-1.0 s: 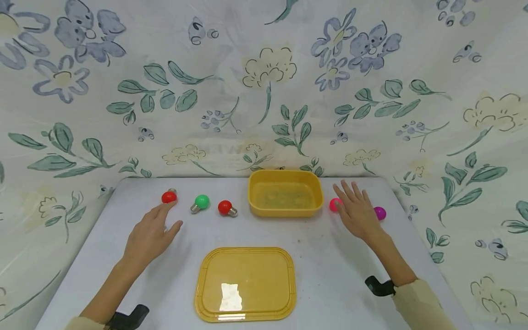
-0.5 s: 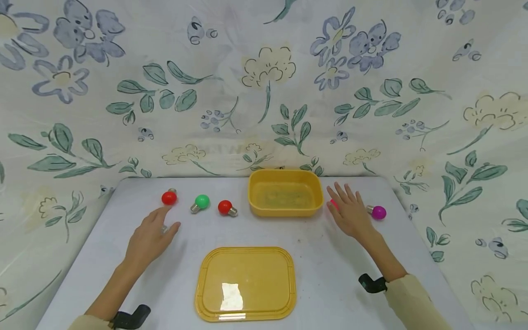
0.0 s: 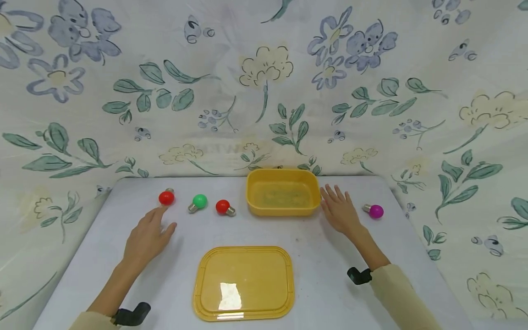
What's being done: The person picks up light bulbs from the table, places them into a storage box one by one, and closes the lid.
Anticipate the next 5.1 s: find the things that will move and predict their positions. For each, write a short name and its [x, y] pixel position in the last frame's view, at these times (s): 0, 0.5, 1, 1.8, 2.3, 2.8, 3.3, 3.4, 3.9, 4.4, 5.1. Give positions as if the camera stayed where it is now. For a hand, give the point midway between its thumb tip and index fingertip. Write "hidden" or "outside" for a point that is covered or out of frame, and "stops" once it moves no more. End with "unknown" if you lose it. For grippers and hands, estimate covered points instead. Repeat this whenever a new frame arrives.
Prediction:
purple light bulb: [150, 223] [150, 223] [150, 223] [154, 224] [183, 206] [227, 193] [256, 190] [260, 190] [270, 192] [272, 195] [273, 197]
left hand: [159, 217] [143, 223] [139, 229] [140, 224] [169, 207] [212, 192] [242, 190] [246, 190] [256, 191] [258, 195] [258, 197]
right hand: [308, 194] [300, 193] [297, 193] [295, 193] unknown

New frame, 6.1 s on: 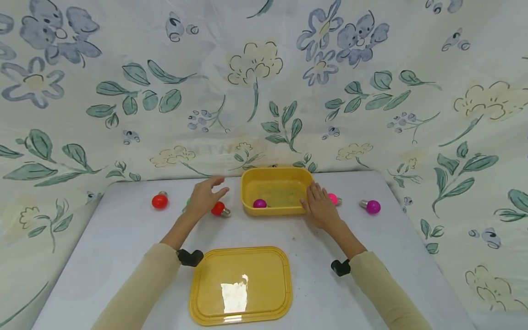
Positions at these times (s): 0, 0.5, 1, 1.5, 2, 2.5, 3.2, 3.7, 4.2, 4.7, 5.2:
red light bulb: [160, 201] [160, 201] [160, 201] [159, 200] [159, 199] [168, 193] [213, 184] [240, 185] [255, 186] [261, 189] [263, 191]
left hand: [214, 183] [166, 184] [153, 190] [148, 197] [148, 198] [157, 191] [202, 183] [229, 184] [244, 186] [251, 188] [251, 190]

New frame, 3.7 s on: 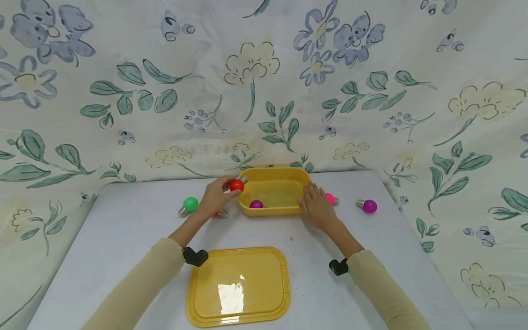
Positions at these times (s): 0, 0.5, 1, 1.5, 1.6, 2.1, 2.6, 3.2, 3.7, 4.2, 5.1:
red light bulb: [238, 185] [253, 186] [258, 189] [260, 191] stops
left hand: [226, 184] [241, 186] [248, 188] [248, 190] [249, 191] [250, 191] [250, 192] [249, 188] [242, 182] [219, 181] [181, 199]

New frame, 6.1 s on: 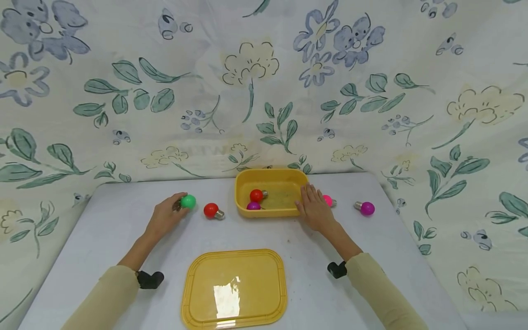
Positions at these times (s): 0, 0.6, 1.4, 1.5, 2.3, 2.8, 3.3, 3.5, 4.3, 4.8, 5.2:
green light bulb: [187, 202] [199, 194] [235, 186] [238, 185] [253, 180] [257, 181] stops
left hand: [176, 201] [188, 193] [223, 185] [226, 184] [241, 179] [245, 179] [245, 182] [245, 183] [245, 183] [240, 180] [221, 186]

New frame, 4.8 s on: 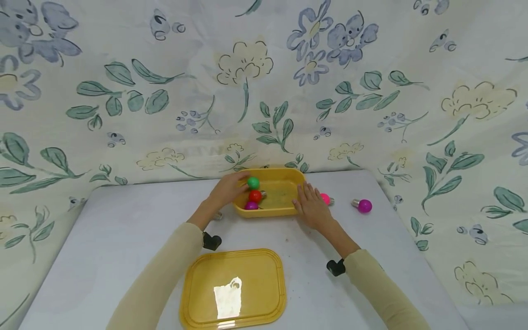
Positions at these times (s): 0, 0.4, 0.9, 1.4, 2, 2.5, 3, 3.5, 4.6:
red light bulb: [215, 215] [215, 215] [215, 215] [209, 213] [208, 199] [229, 188] [253, 195] [264, 198] [266, 201]
left hand: [237, 180] [218, 187] [203, 202] [199, 209] [196, 197] [218, 186] [241, 192] [253, 197] [255, 199]

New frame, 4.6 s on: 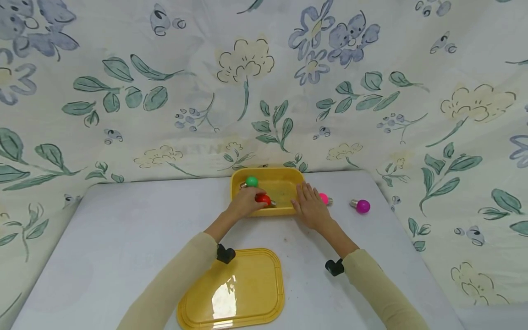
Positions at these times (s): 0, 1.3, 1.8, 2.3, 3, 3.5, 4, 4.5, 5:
left hand: [254, 198] [246, 191] [232, 181] [226, 182] [226, 183] unknown

